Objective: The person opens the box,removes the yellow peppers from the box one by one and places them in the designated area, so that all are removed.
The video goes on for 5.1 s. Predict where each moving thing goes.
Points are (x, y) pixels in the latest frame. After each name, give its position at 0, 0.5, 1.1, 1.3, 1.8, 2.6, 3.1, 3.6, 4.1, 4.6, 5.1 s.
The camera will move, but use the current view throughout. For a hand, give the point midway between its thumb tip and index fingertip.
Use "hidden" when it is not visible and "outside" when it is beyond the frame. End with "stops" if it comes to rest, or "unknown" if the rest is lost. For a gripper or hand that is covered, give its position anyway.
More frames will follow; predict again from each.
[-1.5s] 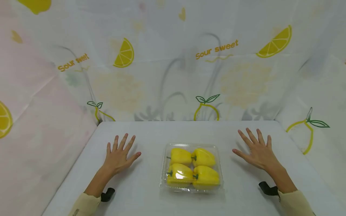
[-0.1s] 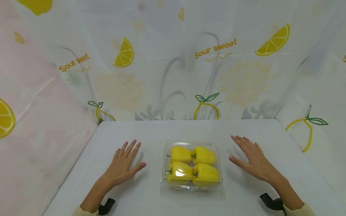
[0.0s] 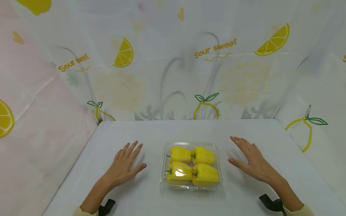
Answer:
left hand: (140, 155) (145, 158) (150, 163) (152, 166) (156, 173) (159, 175) (159, 175) (159, 176) stops
right hand: (228, 149) (223, 155) (219, 161) (218, 163) (216, 168) stops

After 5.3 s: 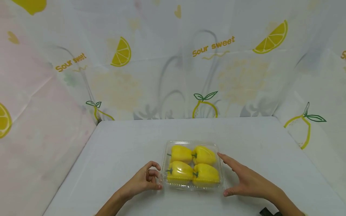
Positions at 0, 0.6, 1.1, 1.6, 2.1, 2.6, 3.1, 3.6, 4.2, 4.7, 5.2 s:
clear plastic clamshell box: (191, 165) (192, 165) (191, 165) (191, 163) (191, 163) (191, 163) (191, 161) (191, 160) (191, 157) (191, 154) (191, 153)
right hand: (218, 174) (219, 187) (220, 190) (221, 186) (221, 183) (224, 179) (226, 163) (223, 148) (220, 131) (218, 126) (214, 127)

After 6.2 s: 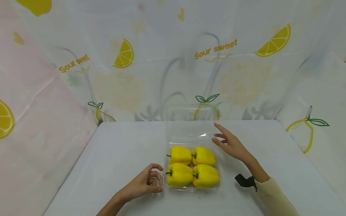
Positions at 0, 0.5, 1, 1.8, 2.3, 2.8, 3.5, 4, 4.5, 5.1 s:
left hand: (159, 179) (159, 179) (159, 180) (160, 180) (160, 179) (160, 179) (161, 179) (161, 179) (159, 177) (163, 170)
right hand: (211, 132) (210, 136) (209, 137) (210, 140) (212, 145) (214, 159) (218, 168) stops

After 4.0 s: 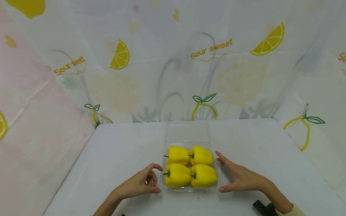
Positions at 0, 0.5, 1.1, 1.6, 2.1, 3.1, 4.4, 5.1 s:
left hand: (158, 180) (157, 178) (160, 171) (166, 173) (170, 175) (173, 175) (170, 171) (166, 169)

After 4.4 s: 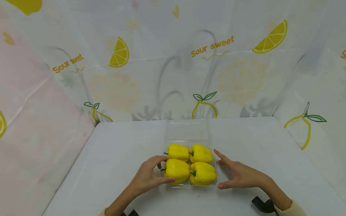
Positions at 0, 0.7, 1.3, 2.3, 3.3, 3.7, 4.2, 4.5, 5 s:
yellow bell pepper: (177, 171) (175, 170) (165, 163) (148, 155) stops
left hand: (170, 170) (167, 168) (157, 162) (140, 153) (139, 154) (139, 156) (139, 155) (138, 155) (136, 152)

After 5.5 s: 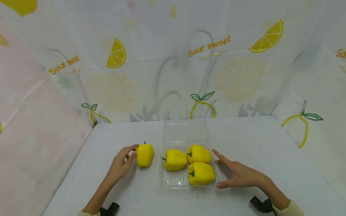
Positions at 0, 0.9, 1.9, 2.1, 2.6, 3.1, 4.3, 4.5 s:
left hand: (133, 150) (131, 150) (151, 158) (155, 160) (167, 166) (178, 171) (195, 172) (197, 171)

